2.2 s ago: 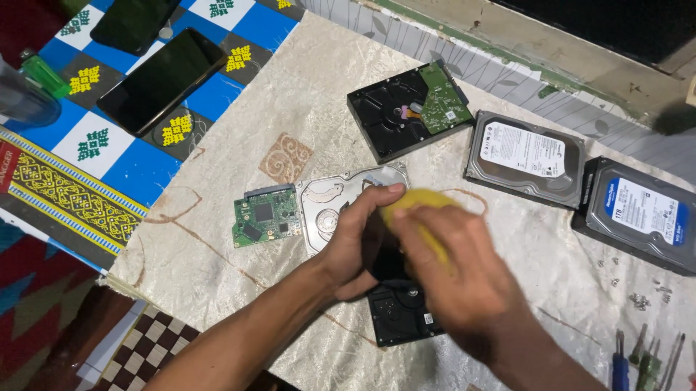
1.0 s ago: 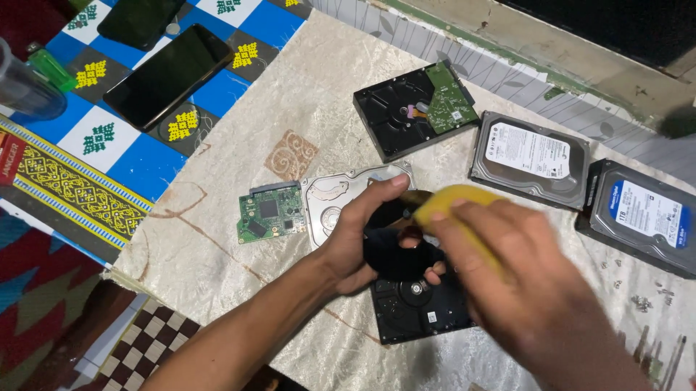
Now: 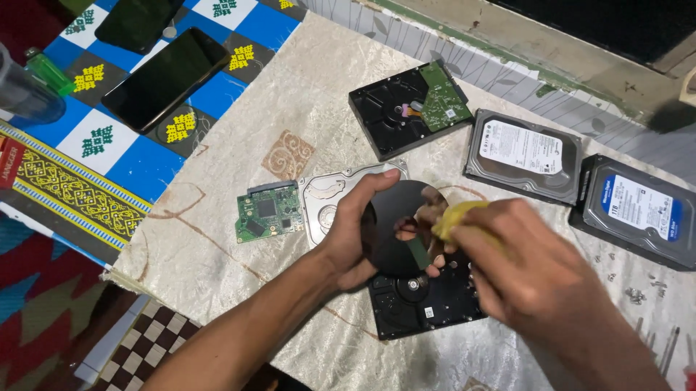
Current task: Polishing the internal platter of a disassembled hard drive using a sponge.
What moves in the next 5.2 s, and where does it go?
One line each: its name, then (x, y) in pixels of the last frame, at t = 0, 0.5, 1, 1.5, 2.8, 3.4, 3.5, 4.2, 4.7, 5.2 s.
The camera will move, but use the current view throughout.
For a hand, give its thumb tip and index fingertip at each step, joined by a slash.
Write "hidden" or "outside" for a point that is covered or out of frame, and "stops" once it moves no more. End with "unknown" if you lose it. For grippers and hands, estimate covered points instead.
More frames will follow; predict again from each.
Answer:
shiny round hard drive platter: (405, 228) (404, 228) (406, 228) (418, 221) (413, 238) (414, 235) (415, 237) (421, 240) stops
yellow sponge: (461, 217) (435, 235) (420, 242) (393, 228) (398, 270) (443, 259) (449, 238) (439, 267) (415, 269) (407, 263)
left hand: (399, 173)/(439, 201) (394, 173)/(415, 207) (394, 165)/(410, 213) (406, 174)/(384, 226) (405, 178)/(446, 221) (406, 178)/(425, 224) (411, 180)/(436, 218) (416, 186)/(422, 234) (418, 191)/(424, 245) (417, 192)/(423, 249)
right hand: (473, 250)/(456, 230) (447, 278)/(422, 257) (438, 287)/(398, 260) (383, 266)/(369, 237) (399, 286)/(396, 267) (430, 275)/(434, 243) (441, 229)/(453, 220) (426, 293)/(421, 262) (403, 273)/(418, 285) (400, 276)/(408, 266)

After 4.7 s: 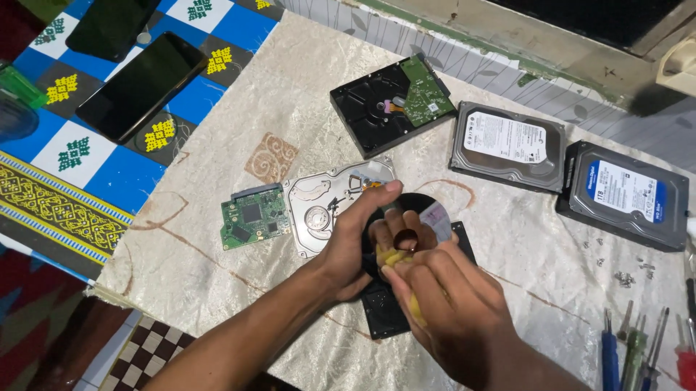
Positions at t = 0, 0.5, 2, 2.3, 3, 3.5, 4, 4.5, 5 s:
shiny round hard drive platter: (406, 239) (405, 238) (399, 236) (401, 233) (424, 223) (413, 259) (416, 236) (408, 246) (410, 232)
yellow sponge: (398, 263) (391, 258) (423, 218) (446, 254) (382, 250) (438, 227) (392, 291) (460, 266) (405, 279)
left hand: (398, 184)/(407, 238) (396, 185)/(406, 243) (385, 173)/(420, 223) (387, 173)/(430, 211) (403, 192)/(401, 242) (410, 196)/(437, 231) (403, 184)/(374, 256) (403, 185)/(432, 219) (404, 189)/(406, 236)
right hand: (387, 268)/(401, 279) (385, 270)/(391, 260) (417, 201)/(430, 191) (423, 264)/(433, 223) (380, 260)/(376, 243) (423, 219)/(441, 201) (382, 287)/(367, 265) (446, 250)/(448, 234) (395, 269)/(387, 256)

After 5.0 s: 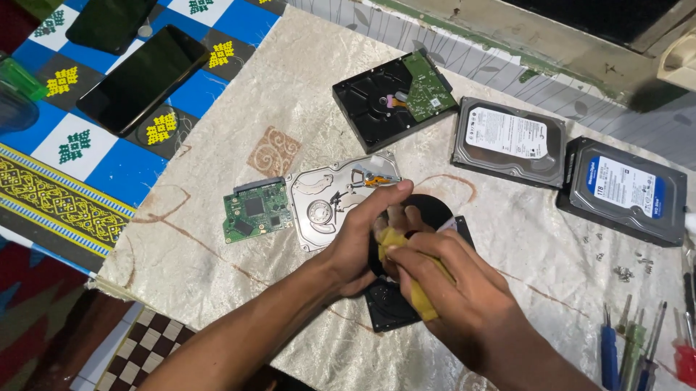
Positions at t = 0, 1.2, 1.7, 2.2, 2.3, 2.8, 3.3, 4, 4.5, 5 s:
shiny round hard drive platter: (413, 226) (415, 249) (412, 229) (435, 238) (452, 253) (443, 261) (402, 240) (417, 259) (431, 259) (426, 269)
yellow sponge: (409, 272) (449, 238) (424, 289) (529, 300) (564, 269) (531, 239) (453, 232) (457, 243) (458, 236) (453, 274)
left hand: (407, 183)/(409, 230) (414, 190)/(437, 234) (401, 171)/(463, 214) (399, 180)/(468, 220) (405, 190)/(479, 230) (416, 211)/(487, 247) (400, 188)/(458, 205) (405, 217)/(457, 222) (412, 227)/(456, 244) (418, 230)/(445, 263)
right hand: (399, 262)/(392, 249) (428, 224)/(439, 202) (433, 298)/(405, 277) (472, 306)/(491, 257) (507, 275)/(508, 239) (491, 249)/(488, 220) (420, 280)/(445, 203) (428, 264)/(434, 235) (441, 236)/(454, 223) (425, 259)/(432, 248)

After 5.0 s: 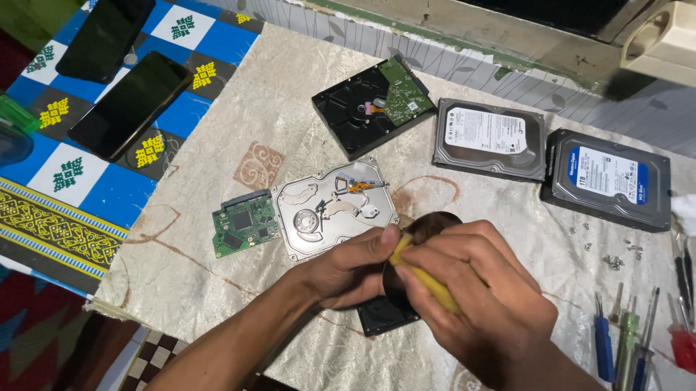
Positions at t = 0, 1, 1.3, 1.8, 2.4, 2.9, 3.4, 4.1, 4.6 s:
shiny round hard drive platter: (407, 272) (406, 240) (402, 229) (386, 214) (408, 254) (404, 247) (397, 245) (393, 246) (391, 259)
yellow sponge: (424, 275) (461, 236) (451, 243) (438, 263) (425, 248) (457, 238) (467, 268) (442, 260) (410, 286)
left hand: (396, 234)/(427, 263) (376, 250)/(422, 225) (381, 259)/(418, 211) (366, 238)/(413, 186) (380, 251)/(400, 257) (365, 247)/(422, 224) (352, 246)/(403, 238) (353, 238)/(395, 241) (351, 250)/(397, 252)
right hand: (397, 263)/(402, 251) (434, 230)/(444, 215) (432, 234)/(437, 219) (413, 254)/(420, 243) (402, 240)/(415, 223) (445, 242)/(452, 216) (431, 269)/(437, 246) (451, 272)/(425, 252) (417, 284)/(388, 279)

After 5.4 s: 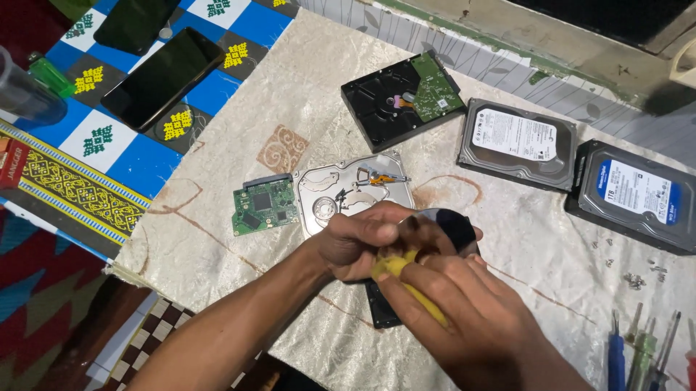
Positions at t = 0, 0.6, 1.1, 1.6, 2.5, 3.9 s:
shiny round hard drive platter: (424, 244) (416, 240) (415, 263) (430, 264) (417, 276) (416, 225)
yellow sponge: (409, 282) (477, 253) (444, 249) (469, 235) (454, 259) (477, 239)
left hand: (391, 235)/(444, 252) (378, 222)/(432, 230) (396, 235)/(436, 256) (398, 239)/(442, 260) (397, 260)/(442, 270) (376, 231)/(443, 216)
right hand: (406, 289)/(385, 278) (460, 257)/(452, 231) (428, 242)/(433, 225) (452, 221)/(465, 203) (434, 249)/(442, 233) (462, 235)/(465, 227)

